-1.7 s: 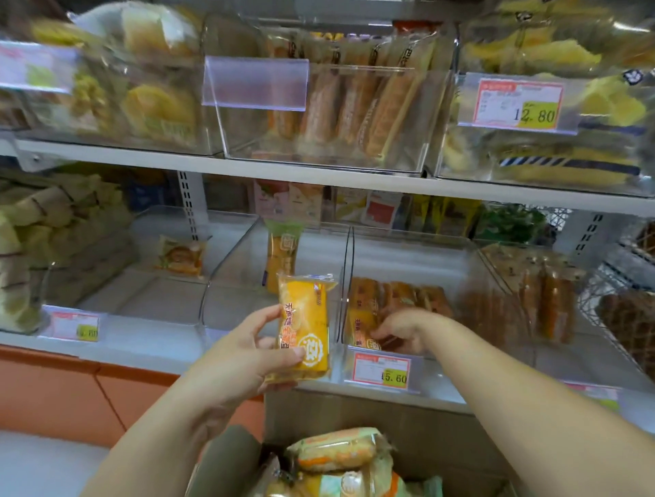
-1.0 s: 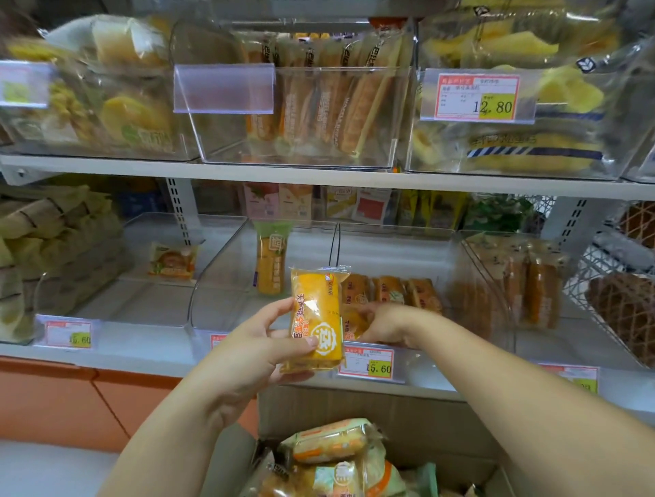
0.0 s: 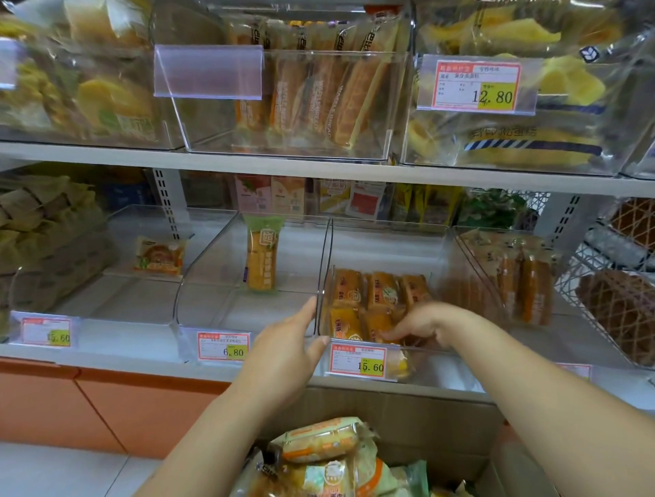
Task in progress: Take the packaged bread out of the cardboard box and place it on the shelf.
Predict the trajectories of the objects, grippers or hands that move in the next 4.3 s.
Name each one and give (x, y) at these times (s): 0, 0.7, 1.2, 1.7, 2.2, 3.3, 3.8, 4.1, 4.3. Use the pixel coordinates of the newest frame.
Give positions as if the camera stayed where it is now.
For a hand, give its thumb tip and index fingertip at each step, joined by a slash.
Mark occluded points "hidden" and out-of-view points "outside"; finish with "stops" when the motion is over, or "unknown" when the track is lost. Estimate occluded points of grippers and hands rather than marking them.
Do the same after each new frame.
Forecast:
yellow cake packet: hidden outside outside outside outside (436, 362) (442, 364) stops
long waffle bread packet: (319, 440) (336, 448) (337, 445) (328, 432) (345, 488) (340, 483) outside outside outside
left hand: (329, 328)/(316, 278) (332, 461)/(337, 420) (329, 458)/(325, 414) (325, 432)/(329, 410) (348, 452)/(348, 457) (331, 444)/(340, 449) (363, 495)/(359, 495) outside/(381, 473) outside
right hand: (379, 340)/(394, 332) (391, 465)/(385, 449) outside (411, 482)/(403, 491) (419, 488)/(403, 485) (418, 322)/(434, 310) outside outside outside/(465, 496)

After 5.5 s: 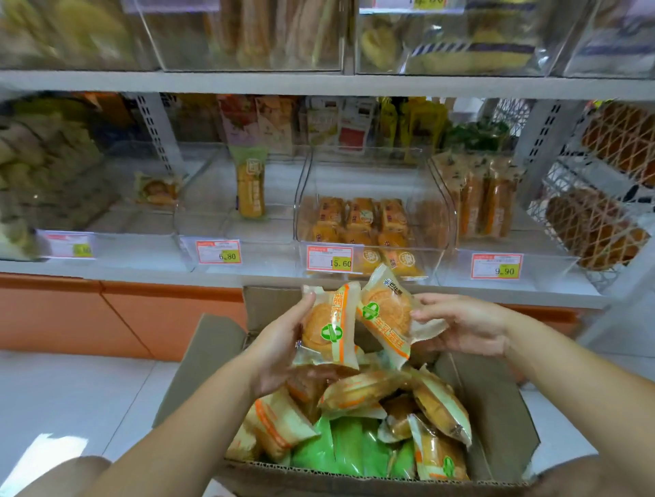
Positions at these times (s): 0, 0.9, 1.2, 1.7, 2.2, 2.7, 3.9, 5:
round bun packet with orange stripe: (391, 313) (153, 157) (156, 192) (146, 204) stops
round bun packet with orange stripe: (330, 326) (73, 251) (57, 248) (60, 246) (41, 201) (125, 221) (130, 219) (130, 219)
left hand: (323, 300)/(341, 315) (98, 258)/(75, 229) (82, 264)/(62, 221) (86, 267)/(64, 220) (60, 223)/outside (98, 252)/(70, 217) (299, 375)/(308, 340) (308, 378)/(300, 360)
right hand: (408, 321)/(392, 311) (151, 161)/(156, 135) (156, 191)/(166, 186) (141, 196)/(151, 186) (52, 204)/(64, 195) (120, 223)/(149, 216) (378, 381)/(355, 357) (368, 355)/(359, 361)

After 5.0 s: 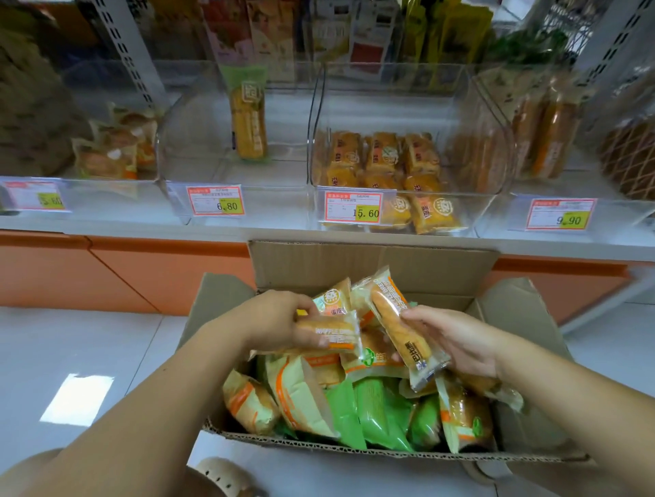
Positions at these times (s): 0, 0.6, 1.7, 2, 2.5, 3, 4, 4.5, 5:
long waffle bread packet: (325, 332) (351, 324) (416, 263) (502, 209) (514, 198) (511, 199) (566, 154) (570, 151) (570, 151)
long waffle bread packet: (401, 328) (413, 305) (519, 225) (654, 97) (544, 149) (536, 151) stops
left hand: (329, 343)/(318, 322) (320, 349)/(314, 289) (419, 247)/(399, 206) (514, 191)/(496, 159) (530, 170)/(502, 146) (531, 172)/(500, 148) (527, 169)/(503, 112) (497, 181)/(500, 135) (366, 359)/(377, 320)
right hand: (398, 319)/(384, 322) (404, 340)/(388, 308) (562, 205)/(563, 182) outside (526, 139)/(541, 127) (524, 155)/(537, 141) (557, 153)/(577, 140) (581, 122)/(593, 115) (464, 349)/(456, 315)

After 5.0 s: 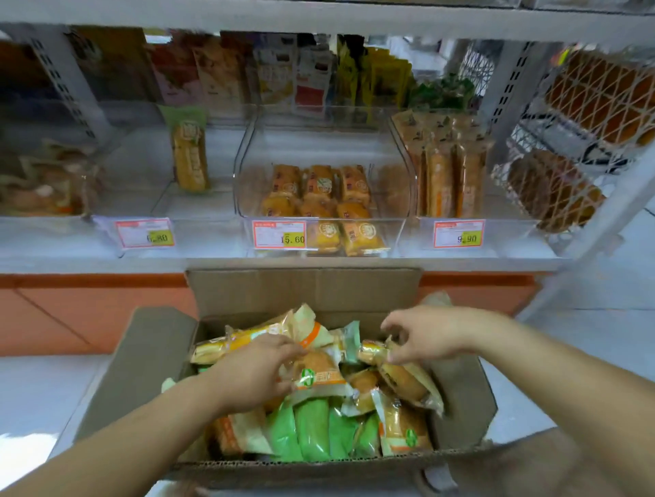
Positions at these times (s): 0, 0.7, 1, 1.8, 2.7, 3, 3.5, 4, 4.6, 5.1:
round bun packet with orange stripe: (409, 380) (384, 368) (390, 362) (363, 367) (108, 254) outside outside outside (12, 227) (12, 227)
round bun packet with orange stripe: (317, 374) (323, 371) (325, 380) (319, 392) outside outside outside outside (100, 139) (127, 164)
left hand: (300, 380)/(313, 341) (320, 390)/(316, 348) (313, 392)/(313, 351) (321, 393)/(303, 371) (27, 291)/(26, 253) outside outside outside outside outside
right hand: (385, 361)/(383, 330) (386, 374)/(379, 360) (386, 363)/(385, 366) (356, 368)/(350, 370) (92, 255)/(106, 233) outside outside/(10, 203) outside (116, 142)/(127, 129) (135, 160)/(152, 148)

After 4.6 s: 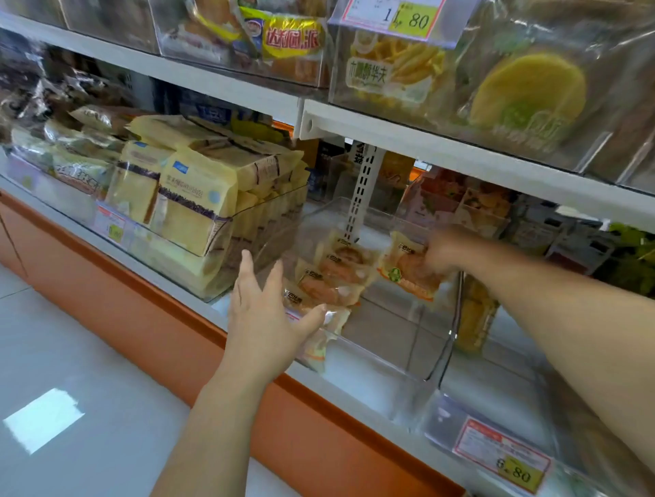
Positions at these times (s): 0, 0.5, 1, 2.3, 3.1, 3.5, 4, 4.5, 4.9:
round bun packet with orange stripe: (411, 266) (398, 285) stops
left hand: (325, 302)/(277, 254) (326, 302)/(273, 251) (392, 320)/(354, 260) outside outside outside outside outside outside
right hand: (417, 271)/(429, 261) (405, 283)/(420, 275) (496, 346)/(479, 280) outside outside outside outside outside outside

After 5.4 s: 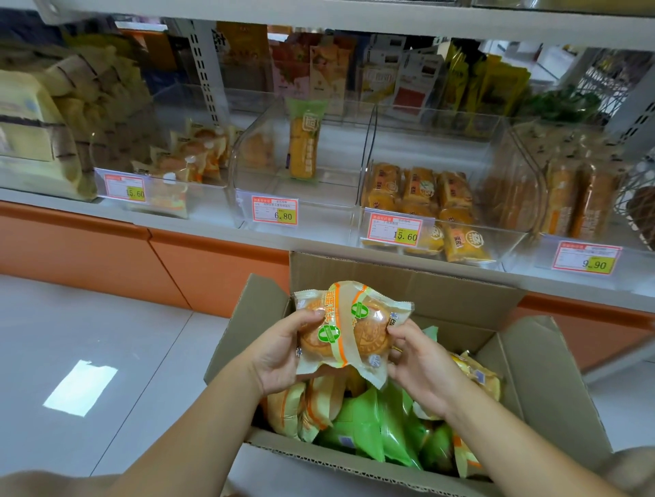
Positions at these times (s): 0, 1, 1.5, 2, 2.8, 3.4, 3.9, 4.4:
round bun packet with orange stripe: (320, 330) (125, 175) (134, 194) (125, 182) (222, 169) (220, 174) stops
round bun packet with orange stripe: (372, 328) (156, 88) (242, 162) (237, 159) (237, 159) (237, 159) (237, 159) hidden
left hand: (329, 321)/(342, 320) (146, 186)/(136, 165) (141, 204)/(145, 180) (138, 190)/(134, 166) (138, 182)/(84, 137) (140, 184)/(82, 136) (225, 196)/(217, 157) (279, 406)/(299, 360)
right hand: (382, 330)/(372, 317) (168, 101)/(160, 58) (238, 163)/(246, 146) (191, 128)/(199, 115) (223, 160)/(229, 144) (216, 179)/(231, 167) (254, 171)/(244, 146) (362, 381)/(340, 346)

